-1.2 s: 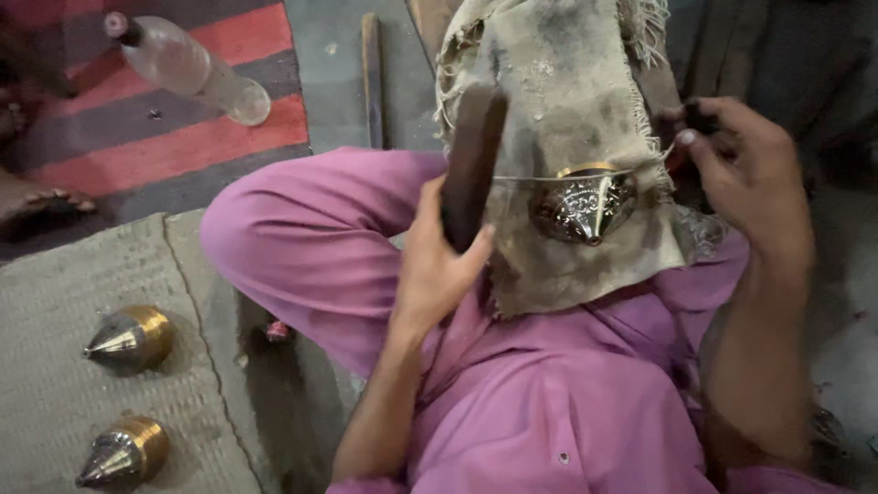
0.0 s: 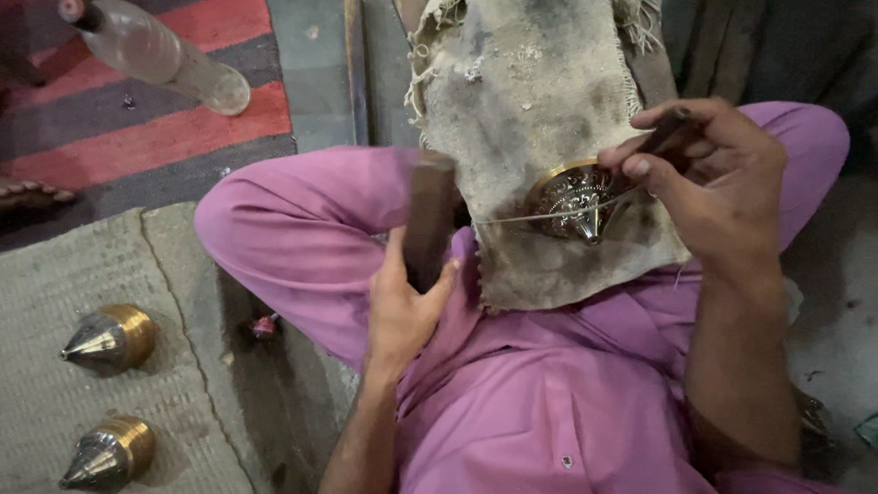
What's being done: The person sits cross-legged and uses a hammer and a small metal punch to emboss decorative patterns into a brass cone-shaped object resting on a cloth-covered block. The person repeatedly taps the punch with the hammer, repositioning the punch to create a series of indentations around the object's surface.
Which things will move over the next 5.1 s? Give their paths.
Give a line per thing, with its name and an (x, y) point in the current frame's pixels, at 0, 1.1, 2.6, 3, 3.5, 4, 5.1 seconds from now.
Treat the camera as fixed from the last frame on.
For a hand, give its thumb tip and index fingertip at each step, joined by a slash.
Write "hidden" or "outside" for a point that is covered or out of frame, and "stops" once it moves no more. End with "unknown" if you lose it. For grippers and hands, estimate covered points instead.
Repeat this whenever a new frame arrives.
dark wooden bar mallet: (429, 224) (488, 83) (520, 47) (423, 146) (419, 221) (419, 221) (412, 167)
small dark metal punch: (650, 145) (611, 130) (601, 121) (719, 121) (708, 150) (705, 155) (551, 139)
embossed brass cone: (579, 200) (579, 200) (579, 200) (579, 200) (588, 200) (592, 199) (555, 205)
left hand: (454, 257)/(421, 219) (439, 152)/(446, 62) (446, 75)/outside (417, 202)/(410, 129) (589, 251)/(642, 164) (594, 242)/(589, 163) (426, 228)/(402, 187)
right hand: (632, 147)/(644, 121) (596, 143)/(603, 109) (592, 142)/(593, 105) (704, 119)/(709, 111) (697, 147)/(710, 142) (695, 151)/(708, 143) (538, 159)/(532, 128)

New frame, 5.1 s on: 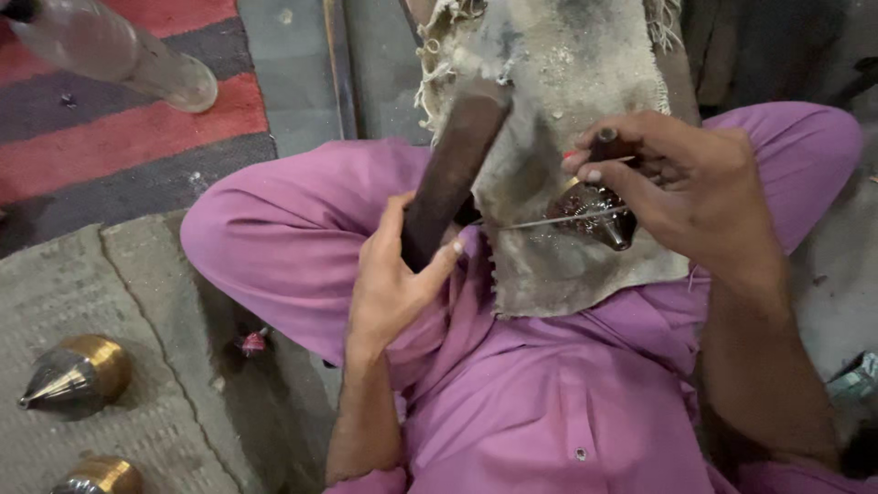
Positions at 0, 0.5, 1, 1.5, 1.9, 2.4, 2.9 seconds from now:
dark wooden bar mallet: (450, 181) (469, 174) (478, 140) (440, 148) (468, 142) (469, 81) (468, 125)
small dark metal punch: (605, 151) (592, 160) (590, 162) (593, 160) (608, 152) (602, 156) hidden
left hand: (458, 243)/(430, 198) (450, 220)/(433, 153) (428, 170)/(445, 94) (405, 158)/(445, 81) (442, 198)/(437, 103) (461, 162)/(426, 45) (436, 144)/(473, 59)
right hand: (589, 171)/(585, 139) (588, 173)/(584, 143) (591, 177)/(590, 149) (588, 174)/(586, 148) (599, 159)/(599, 130) (593, 166)/(605, 139) (585, 163)/(603, 145)

